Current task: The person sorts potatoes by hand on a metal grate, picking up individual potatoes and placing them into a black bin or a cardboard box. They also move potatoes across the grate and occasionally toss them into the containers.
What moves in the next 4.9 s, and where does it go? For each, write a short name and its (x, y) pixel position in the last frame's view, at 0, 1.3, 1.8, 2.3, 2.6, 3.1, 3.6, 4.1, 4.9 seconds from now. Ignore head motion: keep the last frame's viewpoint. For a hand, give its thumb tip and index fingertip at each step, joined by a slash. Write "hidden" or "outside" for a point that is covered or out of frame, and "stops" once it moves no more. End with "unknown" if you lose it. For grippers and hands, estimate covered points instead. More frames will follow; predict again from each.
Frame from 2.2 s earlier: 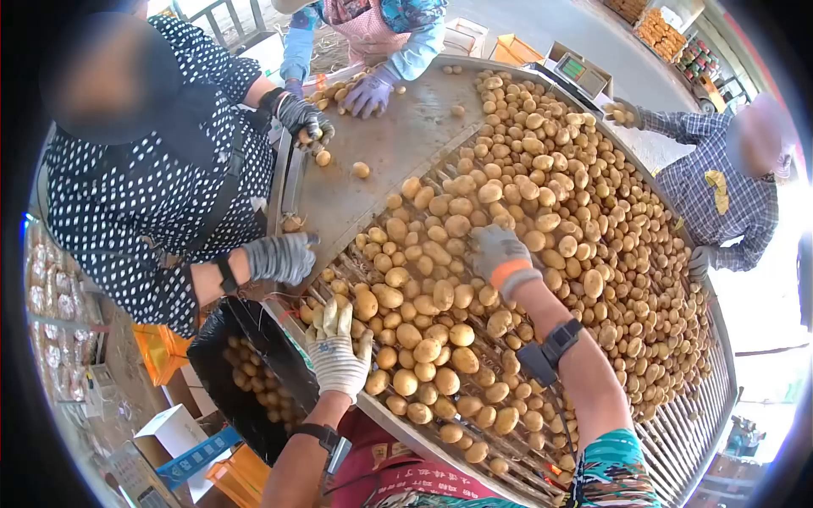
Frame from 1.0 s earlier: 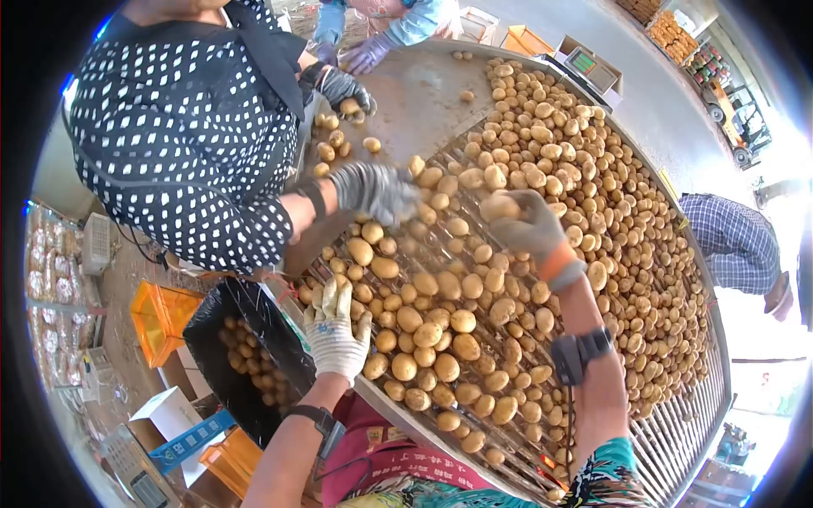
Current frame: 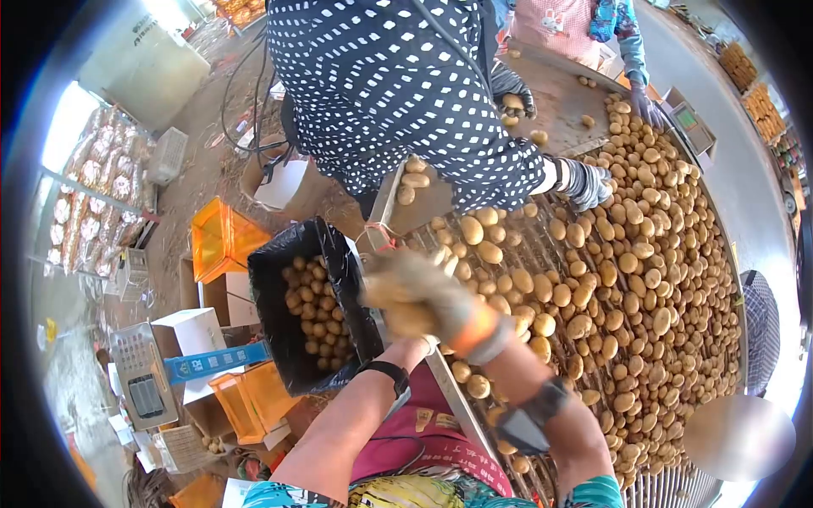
handful of large potatoes: hidden hidden hidden hidden (581, 451) (622, 416) (659, 376) (619, 340) (549, 425)
left hand: (407, 285)/(393, 252) (461, 294)/(455, 257) stops
right hand: (399, 274)/(375, 258) (595, 491)/(618, 491) (569, 449)/(598, 433) (528, 426)/(539, 401) (596, 439)/(580, 424) (533, 343)/(535, 333) (669, 360)/(668, 330) (614, 340)/(631, 318) (602, 417)/(575, 390)

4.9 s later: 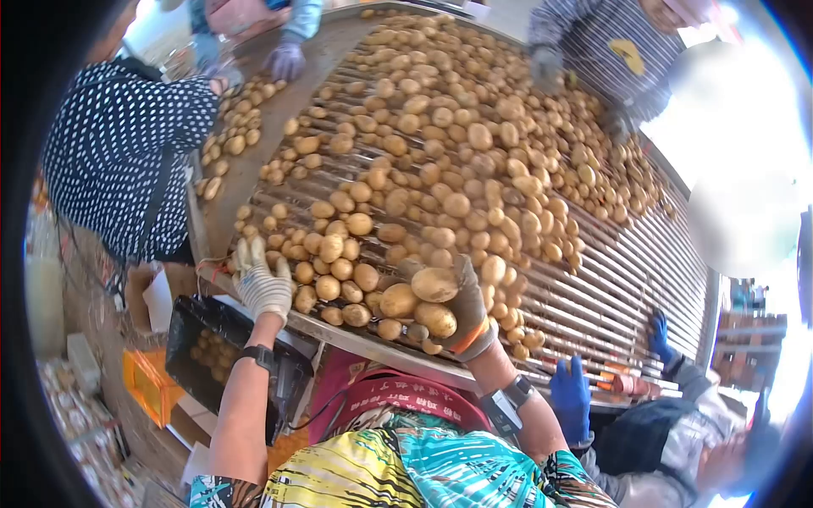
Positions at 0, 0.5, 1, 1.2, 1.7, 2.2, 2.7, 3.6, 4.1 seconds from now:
handful of large potatoes: (426, 298) (507, 378) (476, 379) (322, 385) (215, 409) hidden hidden hidden hidden
left hand: (278, 261)/(255, 239) (276, 257)/(251, 235) (378, 373)/(380, 337) (325, 348)/(368, 342) (186, 395)/(199, 371) (167, 388)/(173, 379) (371, 355)/(391, 319) (361, 221)/(373, 192) (520, 330)/(538, 300)
right hand: (473, 253)/(418, 251) (563, 357)/(514, 334) (516, 370)/(480, 343) (325, 418)/(308, 361) (249, 428)/(227, 392) (402, 343)/(407, 312) (506, 359)/(529, 343) stops

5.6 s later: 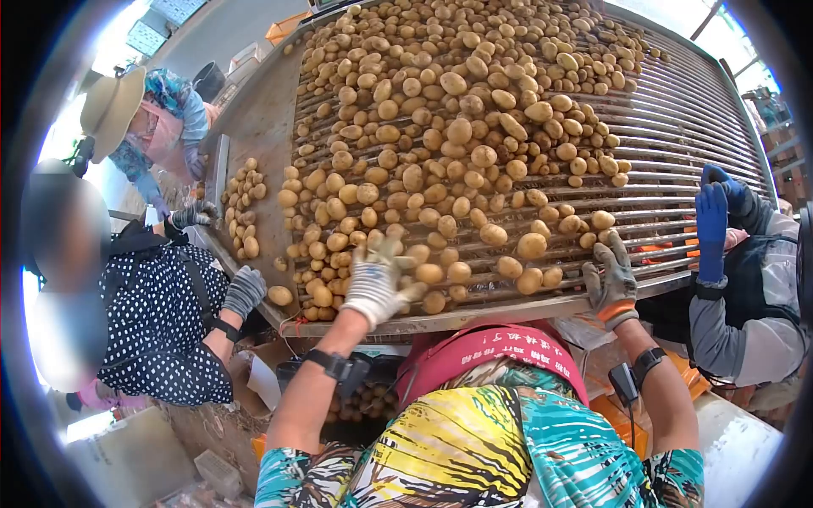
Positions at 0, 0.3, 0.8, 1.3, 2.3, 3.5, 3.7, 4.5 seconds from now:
brown potato: hidden hidden hidden hidden hidden (472, 248) (396, 257) hidden
left hand: (423, 287)/(401, 240) (346, 261)/(323, 231) (397, 280)/(384, 252) (404, 274)/(374, 255) (396, 276)/(367, 258) (394, 276)/(364, 260) (393, 278)/(365, 261) (382, 284)/(362, 261)
right hand: (591, 266)/(599, 245) (590, 267)/(600, 246) (582, 271)/(596, 247) (518, 293)/(507, 270) (490, 263)/(474, 245) (478, 263)/(460, 247) (399, 269)/(388, 255) (402, 255)/(396, 246)

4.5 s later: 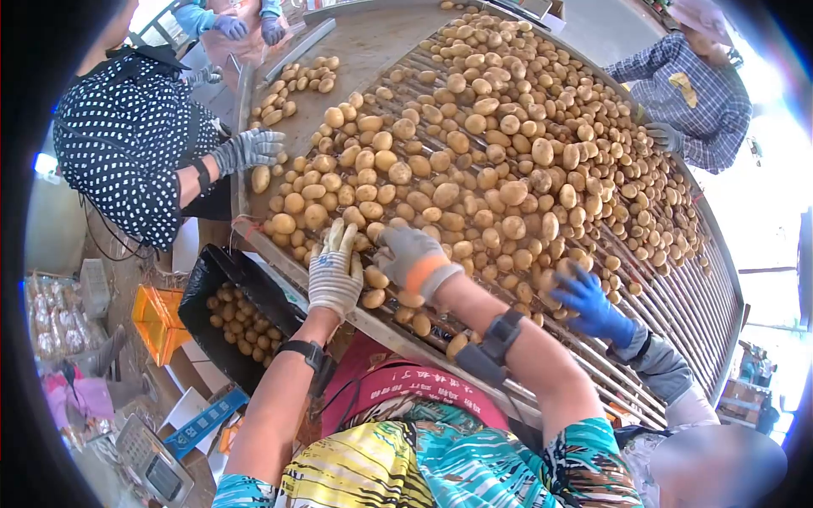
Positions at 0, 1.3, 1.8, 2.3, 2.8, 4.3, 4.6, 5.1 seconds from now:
brown potato: hidden hidden (474, 295) (484, 302) (498, 304) (513, 194) (462, 171) (210, 329)
right hand: (389, 250)/(389, 238) (468, 298)/(457, 275) (488, 285)/(469, 265) (497, 274)/(472, 270) (516, 290)/(476, 277) (524, 197)/(516, 170) (440, 197)/(444, 166) (296, 302)/(295, 260)

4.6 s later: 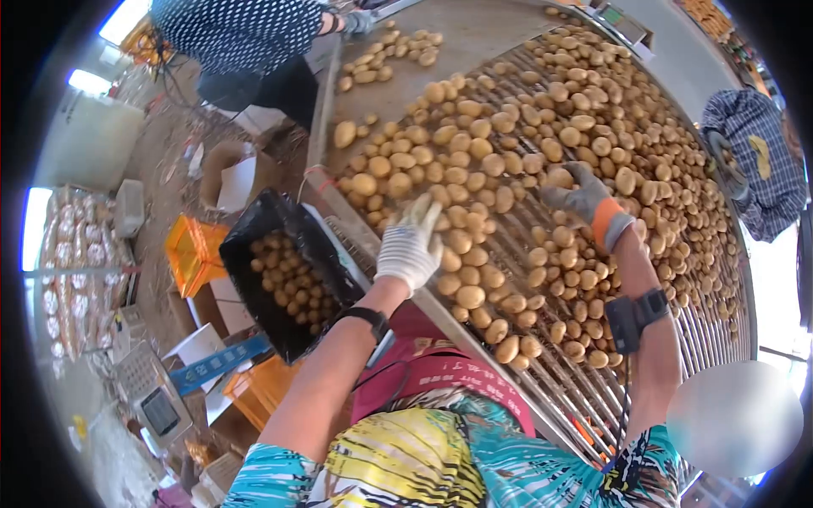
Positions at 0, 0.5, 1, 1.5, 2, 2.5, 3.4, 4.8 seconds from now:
brown potato: (559, 180) (274, 276) hidden hidden hidden hidden hidden hidden
left hand: (434, 236)/(436, 201) (439, 239)/(434, 201) (450, 244)/(440, 200) (442, 237)/(435, 200) stops
right hand: (533, 199)/(539, 170) (378, 268)/(386, 225) (523, 368)/(530, 348) (604, 247)/(619, 228) (534, 336)/(528, 325) (600, 311)/(611, 297) (461, 288)/(458, 276) (514, 349)/(530, 323)

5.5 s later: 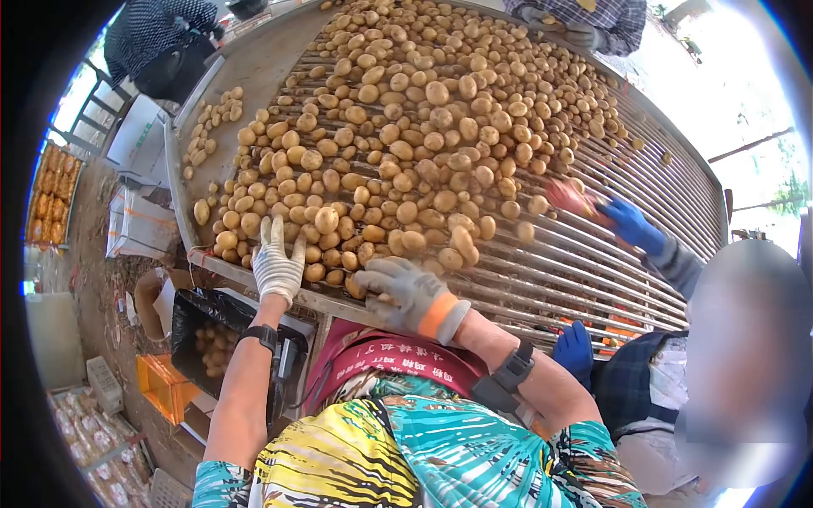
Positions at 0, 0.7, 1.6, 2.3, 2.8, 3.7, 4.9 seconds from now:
large oval potato: (201, 212) (201, 212) (201, 212) (201, 212) (217, 192) (202, 351) hidden
yellow potato: hidden (428, 203) (377, 243) hidden hidden hidden hidden
left hand: (301, 238)/(277, 215) (299, 242)/(276, 214) (300, 242)/(277, 217) (301, 272)/(295, 233) (206, 209)/(217, 185) (185, 340)/(193, 326) (250, 157)/(248, 129)
right hand: (375, 302)/(365, 274) (423, 185)/(414, 183) (374, 222)/(368, 218) (439, 301)/(452, 280) (446, 298)/(458, 279) (500, 198)/(491, 177) (450, 299)/(459, 286)

